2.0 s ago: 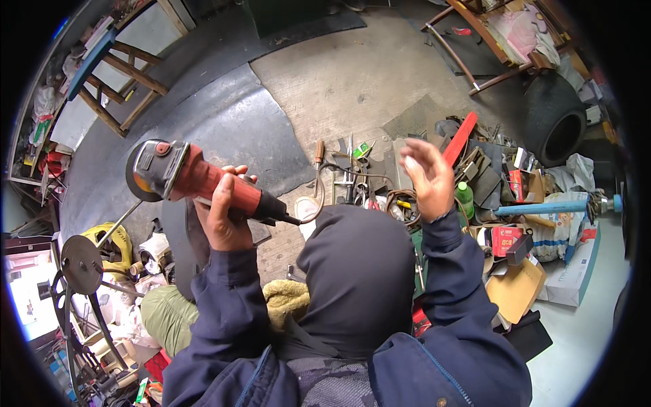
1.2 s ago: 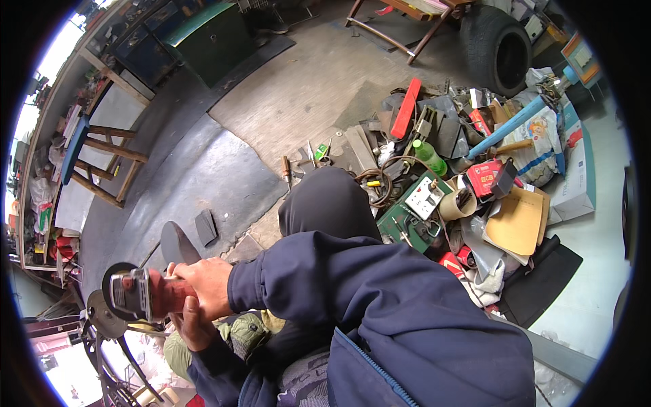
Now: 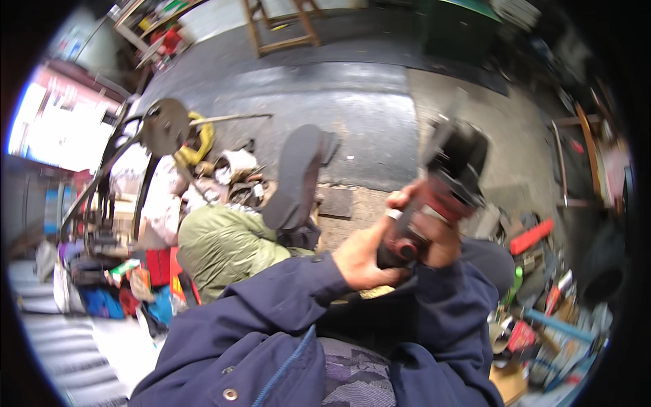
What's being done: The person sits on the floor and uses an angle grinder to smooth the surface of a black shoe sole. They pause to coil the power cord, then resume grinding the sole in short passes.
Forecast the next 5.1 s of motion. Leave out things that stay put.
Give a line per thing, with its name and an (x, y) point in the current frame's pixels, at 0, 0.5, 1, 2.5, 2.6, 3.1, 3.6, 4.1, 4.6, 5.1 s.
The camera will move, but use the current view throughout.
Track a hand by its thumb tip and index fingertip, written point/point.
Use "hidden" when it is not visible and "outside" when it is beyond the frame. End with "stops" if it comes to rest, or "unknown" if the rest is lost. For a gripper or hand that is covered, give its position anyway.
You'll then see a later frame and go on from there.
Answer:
red angle grinder: (435, 201) (433, 199) (423, 200) (416, 197) (418, 195) (414, 200) (413, 200) (389, 203) (307, 250) (289, 256)
left hand: (401, 271)/(398, 228) (353, 254)/(352, 227) (283, 239)/(268, 199) (297, 236)/(286, 191) (297, 237)/(286, 191) (300, 227)/(285, 191) (277, 197)/(282, 192) (298, 185)/(293, 178) (299, 190)/(293, 181) (298, 194)/(292, 184)
right hand: (415, 218)/(406, 185) (429, 203)/(421, 177) (422, 192)/(417, 176) (410, 190)/(408, 179) (410, 191)/(407, 179) (409, 194)/(407, 182) (405, 197)/(402, 185) (381, 211)/(373, 195) (317, 282)/(303, 226) (311, 276)/(297, 239)

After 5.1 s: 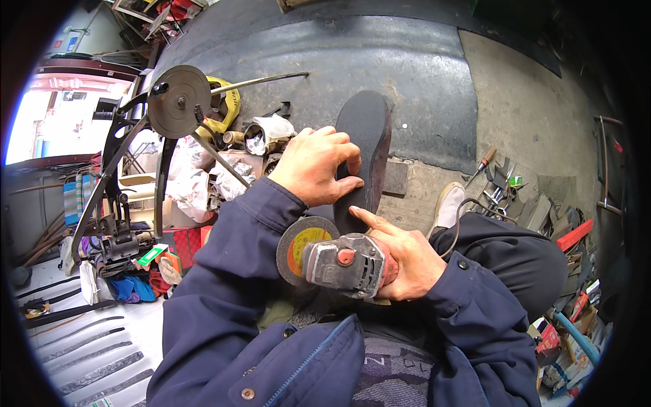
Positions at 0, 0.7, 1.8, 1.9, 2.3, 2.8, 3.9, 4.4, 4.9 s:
red angle grinder: (348, 265) (351, 256) (355, 258) (356, 259) (381, 254) (467, 202) (466, 197) (471, 197) (472, 191)
black ribbed rubber heel piece: (353, 209) (353, 209) (353, 209) (353, 209) (353, 209) (357, 211) (316, 216) (282, 229) (238, 287)
left hand: (357, 184)/(349, 171) (336, 184)/(333, 175) (341, 175)/(335, 164) (337, 172)/(334, 161) (316, 181)/(315, 165) (365, 239)/(342, 183) (338, 243)/(303, 198) (313, 252)/(261, 207) (266, 295)/(217, 274)
right hand: (373, 288)/(357, 244) (372, 283)/(359, 235) (373, 281)/(361, 241) (374, 281)/(362, 241) (388, 278)/(378, 227) (449, 227)/(453, 187) (453, 213)/(455, 180) (464, 198)/(466, 174) (466, 188)/(467, 172)

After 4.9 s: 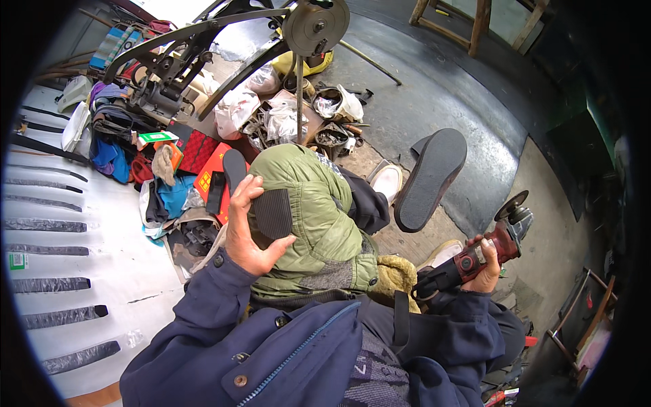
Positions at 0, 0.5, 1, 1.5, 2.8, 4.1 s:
left hand: (288, 237)/(261, 187) (260, 192)/(309, 184) (406, 120)/(425, 159) (401, 118)/(423, 160) (422, 123)/(424, 163) (414, 121)/(425, 163)

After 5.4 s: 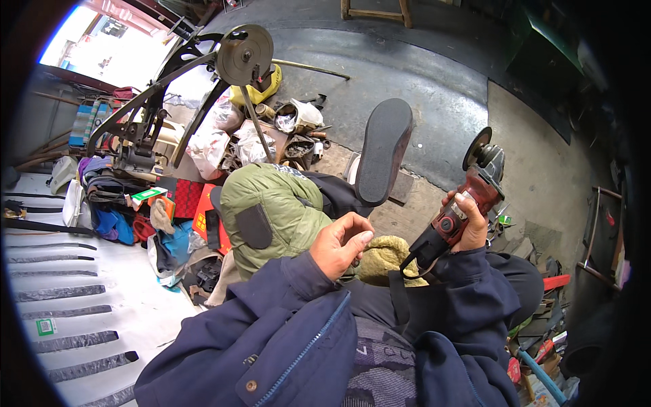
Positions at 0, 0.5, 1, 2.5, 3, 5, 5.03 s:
red angle grinder: (468, 201) (470, 201) (470, 205) (471, 178) (462, 164) (431, 168) (431, 168)
left hand: (369, 234)/(371, 232) (425, 278)/(433, 265) (434, 276)/(436, 272) (415, 253)/(418, 247) (438, 231)/(430, 182) (429, 210)/(432, 180) (429, 211)/(431, 180)
right hand: (461, 198)/(461, 188) (468, 194)/(462, 184) (471, 192)/(461, 186) (450, 177)/(451, 166) (434, 175)/(441, 161) (479, 322)/(494, 327) (479, 323)/(493, 327)

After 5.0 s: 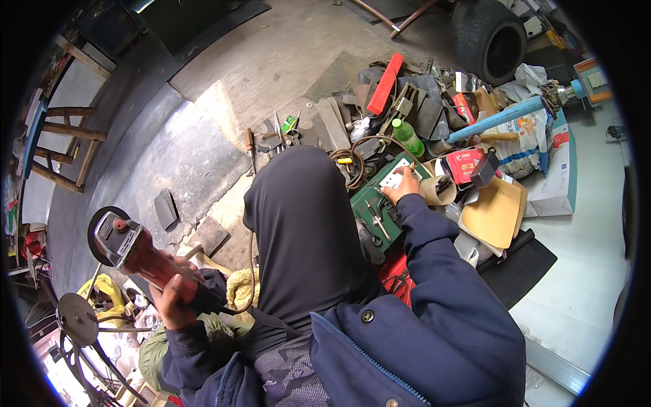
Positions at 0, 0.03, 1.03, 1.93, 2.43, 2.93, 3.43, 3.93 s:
red angle grinder: (148, 260) (148, 261) (149, 258) (209, 209) (205, 197) (217, 193) (221, 193) (220, 215)
left hand: (176, 280)/(167, 251) (177, 280)/(167, 251) (179, 278)/(171, 250) (245, 268)/(208, 235) (240, 267)/(195, 243) (239, 286)/(235, 290) (254, 290)/(246, 289) (256, 275)/(236, 241)
right hand: (385, 189)/(400, 170) (385, 189)/(400, 171) (373, 169)/(384, 155) (204, 232)/(186, 214) (191, 220)/(191, 216) (200, 209)/(203, 205) (210, 214)/(210, 213) (211, 239)/(200, 212)

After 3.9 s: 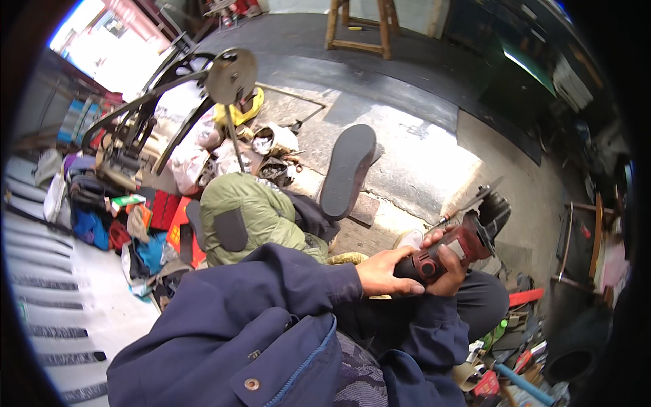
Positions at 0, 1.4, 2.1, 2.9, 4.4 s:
red angle grinder: (456, 247) (417, 219) (381, 212) (405, 228) (390, 194)
shoe with black sole: (348, 171) (353, 175) (356, 172) (349, 178) (346, 155)
left hand: (418, 291)/(419, 256) (329, 167)/(351, 180) (341, 176)/(356, 185) (338, 185)/(344, 185) (335, 158)/(355, 170)
right hand: (443, 250)/(450, 228) (429, 253)/(429, 228) (394, 244)/(395, 215) (407, 266)/(412, 240) (395, 230)/(400, 209)

